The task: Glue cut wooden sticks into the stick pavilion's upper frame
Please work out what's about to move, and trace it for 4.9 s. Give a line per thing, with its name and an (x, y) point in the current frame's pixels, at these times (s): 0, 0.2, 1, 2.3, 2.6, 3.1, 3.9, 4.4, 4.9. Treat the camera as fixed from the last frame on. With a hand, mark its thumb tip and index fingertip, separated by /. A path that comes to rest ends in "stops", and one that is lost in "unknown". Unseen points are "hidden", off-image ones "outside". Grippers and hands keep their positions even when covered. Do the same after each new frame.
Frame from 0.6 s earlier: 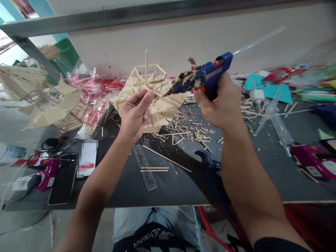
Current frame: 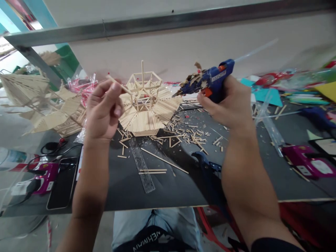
blue hot glue gun: (210, 80) (216, 91) (203, 120) (201, 122) hidden hidden hidden hidden hidden
short wooden stick: (119, 84) (96, 86) (112, 94) (139, 94) (143, 97) (139, 102) (144, 105) (144, 104) (146, 102)
left hand: (120, 82)/(121, 88) (94, 82)/(95, 90) (113, 91)/(109, 99) (141, 95)/(128, 82) (144, 99)/(126, 89) (141, 103)/(120, 103) (150, 112)/(123, 106) (149, 112)/(124, 109) (143, 108)/(120, 108)
right hand: (199, 97)/(208, 93) (207, 110)/(222, 105) (197, 126)/(215, 128) (188, 103)/(190, 88) (146, 106)/(147, 101) (133, 110)/(144, 98) (141, 110)/(151, 100) (141, 111)/(153, 103) (147, 104)/(159, 99)

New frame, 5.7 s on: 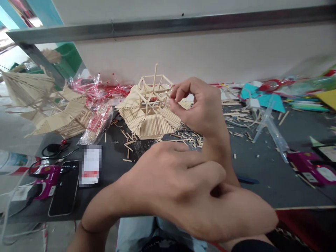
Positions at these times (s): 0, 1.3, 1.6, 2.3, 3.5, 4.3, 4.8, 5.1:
short wooden stick: (165, 102) (161, 100) (157, 102) (155, 103) (164, 93) (165, 96) (161, 99) (159, 100)
left hand: (214, 181)/(203, 198) (124, 85)/(120, 113) unknown
right hand: (174, 104)/(180, 105) (169, 105)/(170, 108) (169, 107)/(168, 109) (167, 103)/(171, 102) (184, 92)/(179, 90) (192, 96)/(190, 91) (188, 98)/(194, 86) (195, 100)/(201, 90)

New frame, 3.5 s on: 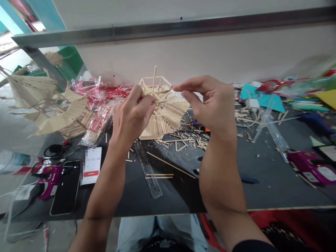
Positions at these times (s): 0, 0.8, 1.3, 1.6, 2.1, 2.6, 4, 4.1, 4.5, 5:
short wooden stick: (163, 94) (164, 96) (161, 100) (158, 100) (152, 97) (162, 103) (152, 102) stops
left hand: (152, 105)/(154, 104) (151, 105)/(151, 104) (149, 104)/(149, 103) (147, 104)/(148, 103) (142, 101)/(142, 99) (154, 110)/(157, 110) (143, 106)/(142, 100) (142, 106)/(143, 100) (142, 106)/(144, 100) (148, 107)/(149, 96)
right hand: (182, 93)/(178, 90) (190, 97)/(188, 91) (186, 99)/(193, 87) (193, 100)/(199, 91) (210, 99)/(217, 90) (167, 116)/(164, 103) (160, 101)/(155, 95) (159, 101)/(156, 95) (157, 102)/(154, 96) (156, 100)/(153, 97)

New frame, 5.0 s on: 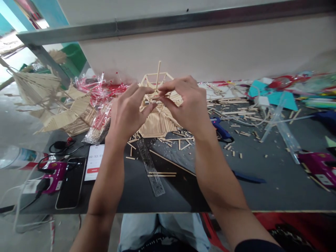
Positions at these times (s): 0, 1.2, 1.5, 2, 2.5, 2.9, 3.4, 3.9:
left hand: (151, 104)/(153, 93) (153, 100)/(156, 101) (154, 99)/(159, 98) (154, 100)/(158, 99) (151, 102)/(150, 95) (148, 102)/(151, 98) stops
right hand: (160, 97)/(156, 93) (160, 97)/(157, 90) (159, 97)/(158, 89) (162, 99)/(163, 90) (160, 99)/(162, 94) (160, 99)/(159, 97) stops

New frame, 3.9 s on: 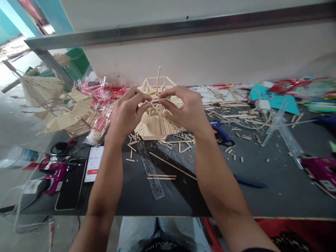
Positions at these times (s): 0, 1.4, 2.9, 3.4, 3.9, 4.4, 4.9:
short wooden stick: (156, 100) (163, 99) (164, 95) stops
left hand: (149, 103)/(151, 101) (154, 103)/(160, 102) (156, 105)/(167, 101) (156, 105)/(165, 101) (160, 103)/(165, 101) (162, 101)/(166, 96) (160, 107)/(157, 97)
right hand: (159, 101)/(159, 99) (168, 104)/(169, 98) (166, 101)/(168, 100) (176, 93)/(173, 95) (170, 100)/(170, 100) (170, 99)/(168, 99) (173, 99)/(170, 99)

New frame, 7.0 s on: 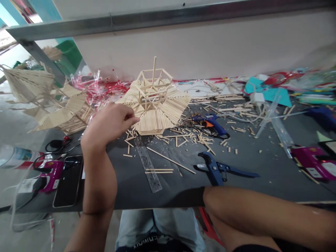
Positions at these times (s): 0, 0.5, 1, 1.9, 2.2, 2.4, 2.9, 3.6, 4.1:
left hand: (136, 120)/(132, 127) (135, 119)/(133, 123) (138, 117)/(138, 120) (120, 110)/(119, 114) (100, 113)/(104, 118) (118, 106)/(119, 109) (158, 96)/(160, 90) (164, 91)/(164, 92) (162, 95)/(165, 91)

